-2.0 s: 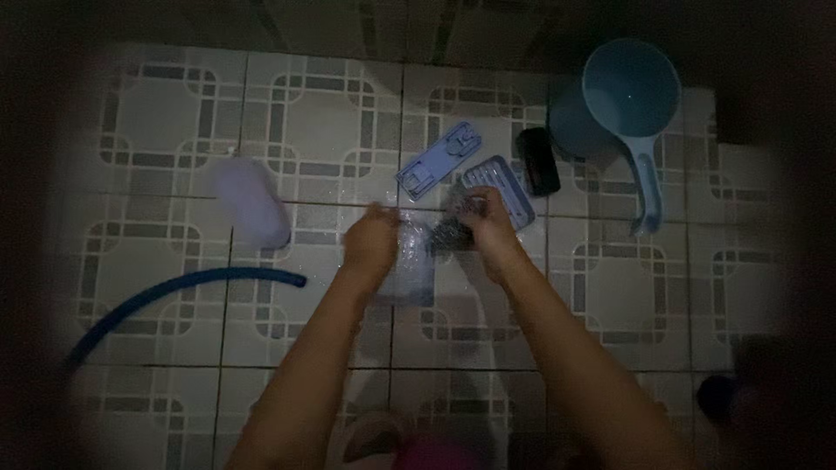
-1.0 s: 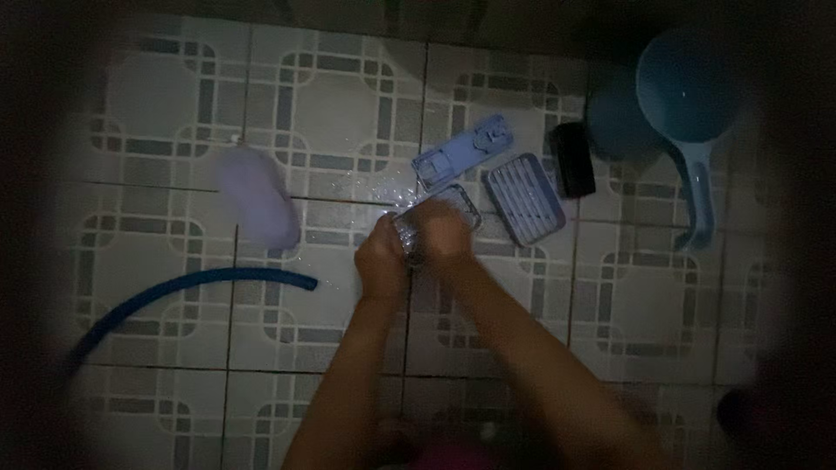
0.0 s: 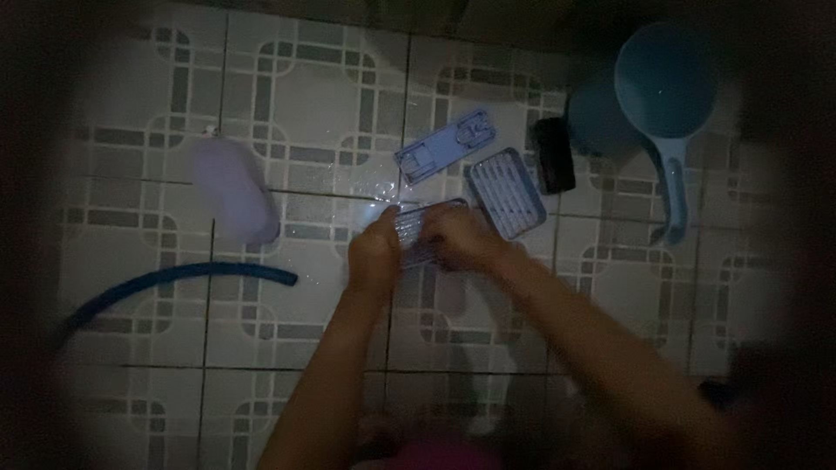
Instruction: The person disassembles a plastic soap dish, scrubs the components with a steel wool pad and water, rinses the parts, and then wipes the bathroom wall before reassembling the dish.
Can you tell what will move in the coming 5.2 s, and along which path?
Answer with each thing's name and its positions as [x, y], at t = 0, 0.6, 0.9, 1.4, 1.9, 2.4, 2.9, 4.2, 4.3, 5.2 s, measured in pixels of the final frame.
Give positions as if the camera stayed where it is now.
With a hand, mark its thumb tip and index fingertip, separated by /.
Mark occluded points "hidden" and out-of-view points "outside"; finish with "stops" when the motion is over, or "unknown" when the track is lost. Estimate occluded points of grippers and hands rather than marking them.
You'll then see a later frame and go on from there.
lavender slotted soap tray: [425, 231] [427, 230] [452, 218] [429, 236] [429, 218] [434, 221] [425, 215] [425, 220] [422, 218] [462, 222]
steel wool pad: [431, 243] [431, 234] [422, 238] [432, 214] [426, 253] [430, 254] [428, 218] [443, 213] [439, 210] [415, 219]
left hand: [393, 229]/[396, 206] [395, 234]/[400, 208] [403, 222]/[408, 211] [416, 257]/[405, 232] [403, 218]/[395, 189] [406, 219]/[406, 195] [408, 212]/[409, 189] [397, 217]/[388, 189] [398, 222]/[386, 190] [412, 223]/[392, 188]
right hand: [419, 245]/[424, 247] [435, 243]/[432, 238] [429, 234]/[425, 221] [431, 206]/[430, 193] [432, 247]/[426, 224] [433, 251]/[433, 247] [437, 229]/[438, 216] [440, 218]/[443, 208] [447, 216]/[450, 210] [427, 226]/[428, 213]

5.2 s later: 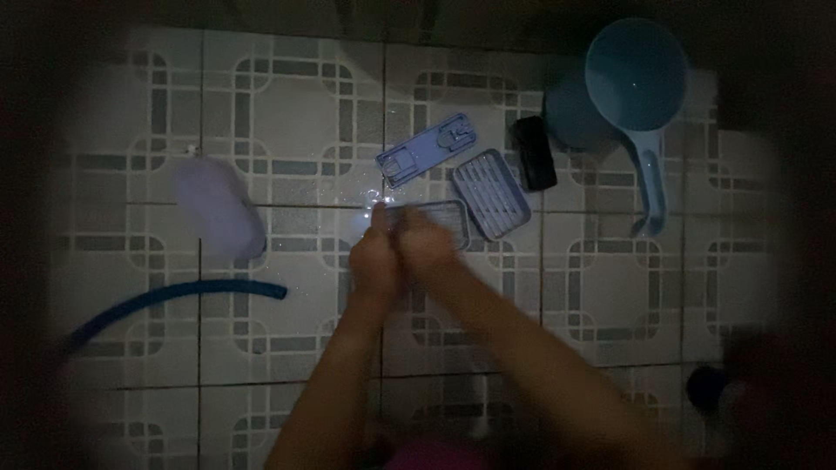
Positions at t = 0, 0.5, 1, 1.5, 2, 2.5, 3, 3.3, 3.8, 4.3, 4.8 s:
light blue plastic water dipper: [628, 91] [628, 91] [628, 91] [628, 91] [628, 91] [634, 107] [550, 131] [537, 122] [553, 99] [560, 100] [569, 87]
lavender slotted soap tray: [439, 226] [429, 214] [583, 218] [583, 218] [583, 218] [583, 218] [583, 218] [588, 211] [638, 219] [520, 185] [546, 221]
steel wool pad: [401, 230] [483, 192] [531, 207] [534, 190] [537, 171] [541, 150] [516, 129] [525, 144] stops
left hand: [397, 234]/[376, 201] [368, 223]/[351, 192] [504, 223]/[517, 184] [515, 217]/[523, 180] [540, 173]/[532, 130] [499, 135]/[500, 132] [498, 176]/[472, 115] [481, 221]/[475, 176] [482, 152]/[494, 153] [436, 137]/[450, 139] [462, 158]/[466, 150]
right hand: [414, 236]/[414, 224] [490, 181]/[487, 163] [637, 111]/[633, 113] [590, 146]/[591, 150] [656, 104]/[658, 107] [654, 164]/[636, 178] [606, 193]/[606, 161] [589, 188]/[593, 153] [604, 176]/[614, 139] [613, 176]/[625, 134] [612, 168]/[624, 125]

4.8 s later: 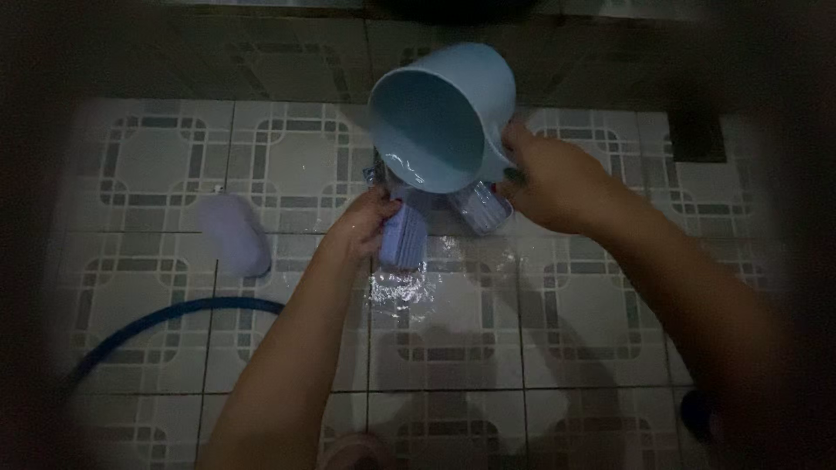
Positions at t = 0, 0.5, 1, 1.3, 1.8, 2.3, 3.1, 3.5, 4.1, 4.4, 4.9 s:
light blue plastic water dipper: [440, 120] [444, 133] [434, 144] [441, 136] [405, 180] [317, 121] stops
lavender slotted soap tray: [402, 236] [388, 208] [399, 227] [405, 213] [300, 186] [287, 204] [252, 184] [289, 204] [291, 205] [305, 220] [308, 213]
steel wool pad: [380, 170] [380, 170] [380, 170] [380, 170] [380, 170] [380, 170] [381, 150] [305, 266] [336, 263] [333, 270] [341, 269]
left hand: [400, 197]/[407, 190] [408, 226]/[411, 209] [387, 232]/[355, 189] [387, 199]/[378, 168] [295, 185]/[295, 172] [267, 216]/[297, 203] [261, 229]/[311, 208] [302, 226]/[343, 229] [329, 225]/[357, 229] [316, 231]/[342, 228] [336, 243]/[350, 239]
right hand: [501, 188]/[509, 149] [501, 193]/[510, 162] [489, 205]/[499, 173] [505, 202]/[516, 162] [464, 239]/[469, 224] [407, 158]/[413, 172] [407, 180]/[408, 155] [327, 286]/[318, 278] [357, 283]/[353, 276] [357, 293]/[343, 281] [367, 287]/[353, 277]

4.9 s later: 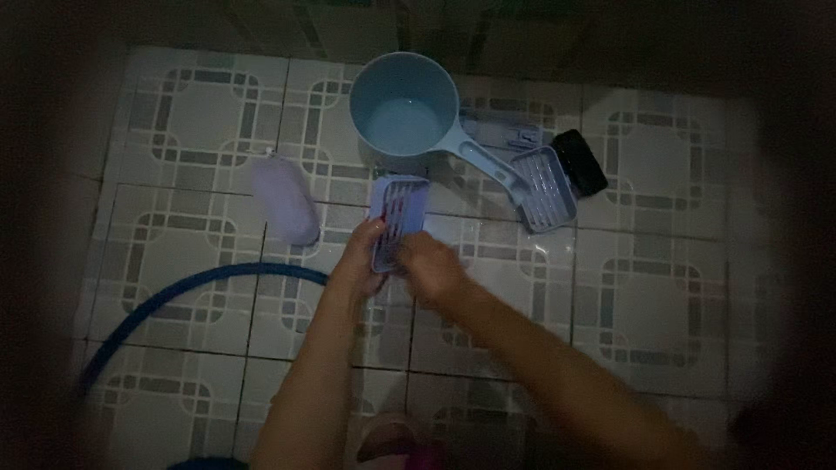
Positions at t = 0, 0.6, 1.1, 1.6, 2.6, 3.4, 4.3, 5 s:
lavender slotted soap tray: [398, 218] [402, 210] [403, 209] [399, 222] [388, 196] [405, 211] [409, 226] [463, 190]
steel wool pad: [397, 256] [385, 255] [391, 251] [404, 248] [411, 224] [399, 249] [399, 215] [436, 223]
left hand: [384, 219]/[397, 214] [378, 207]/[397, 205] [375, 212]/[395, 213] [374, 208]/[398, 211] [356, 210]/[390, 204] [372, 210]/[401, 218] [375, 209]/[414, 219] [420, 214]/[394, 189]
right hand: [412, 268]/[398, 256] [391, 267]/[374, 246] [413, 268]/[390, 250] [417, 258]/[404, 247] [420, 226]/[410, 206] [410, 263]/[414, 269] [398, 226]/[396, 209] [433, 225]/[429, 209]

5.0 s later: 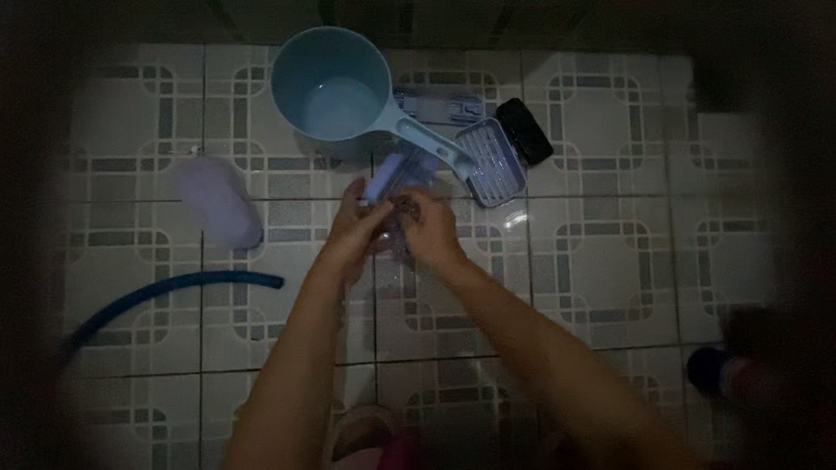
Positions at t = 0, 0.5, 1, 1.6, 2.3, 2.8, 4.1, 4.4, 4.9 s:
lavender slotted soap tray: [402, 178] [411, 152] stops
lavender slotted soap tray: [491, 163] [458, 187] [369, 244] [369, 222] [351, 185] [364, 199] [363, 201] [382, 218] [391, 224]
steel wool pad: [405, 213] [423, 218] [429, 223] [403, 229] [383, 223] [383, 238] [412, 231] [410, 232] [424, 232]
left hand: [388, 205]/[361, 182] [394, 208]/[413, 215] [357, 201]/[383, 214] [335, 195]/[399, 206] [362, 214]/[375, 203] [359, 220]/[370, 217] [342, 191]/[377, 198] [371, 209]/[384, 201] [377, 246]/[368, 235]
right hand: [404, 215]/[398, 198] [424, 226]/[424, 217] [423, 220]/[412, 219] [400, 217]/[391, 214] [402, 255]/[377, 219] [390, 255]/[394, 250] [412, 248]/[397, 227] [394, 241]/[396, 228] [429, 246]/[423, 208]

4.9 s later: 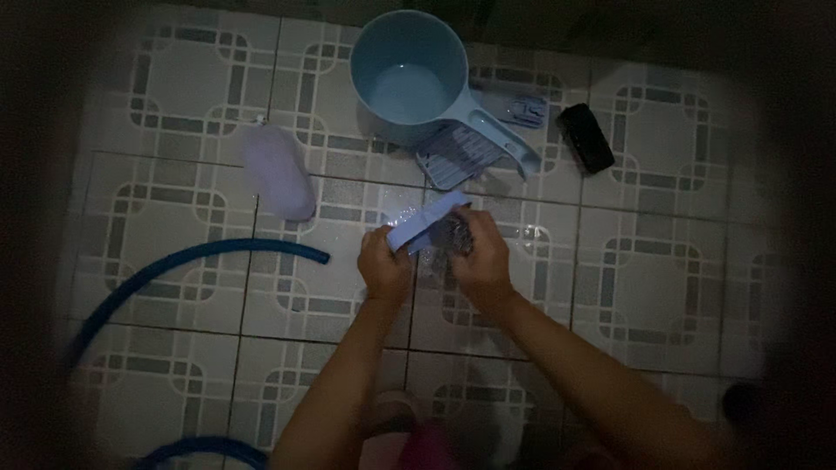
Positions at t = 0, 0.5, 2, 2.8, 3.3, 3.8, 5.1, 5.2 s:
lavender slotted soap tray: [427, 223] [432, 226] [417, 233] [420, 205] [416, 192] [418, 198] [436, 188] [428, 201]
steel wool pad: [453, 234] [415, 263] [434, 226] [433, 215] [413, 204] [413, 216] [440, 211] [425, 214]
left hand: [400, 242]/[392, 230] [405, 234]/[397, 232] [434, 239]/[408, 207] [445, 203]/[408, 167] [447, 229]/[421, 208] [460, 238]/[435, 208] [461, 224]/[438, 198] [460, 225]/[442, 203]
right hand: [457, 248]/[456, 210] [417, 274]/[406, 245] [446, 234]/[433, 196] [438, 226]/[433, 195] [420, 207]/[424, 195] [412, 211]/[423, 200] [449, 215]/[447, 194] [429, 221]/[433, 200]

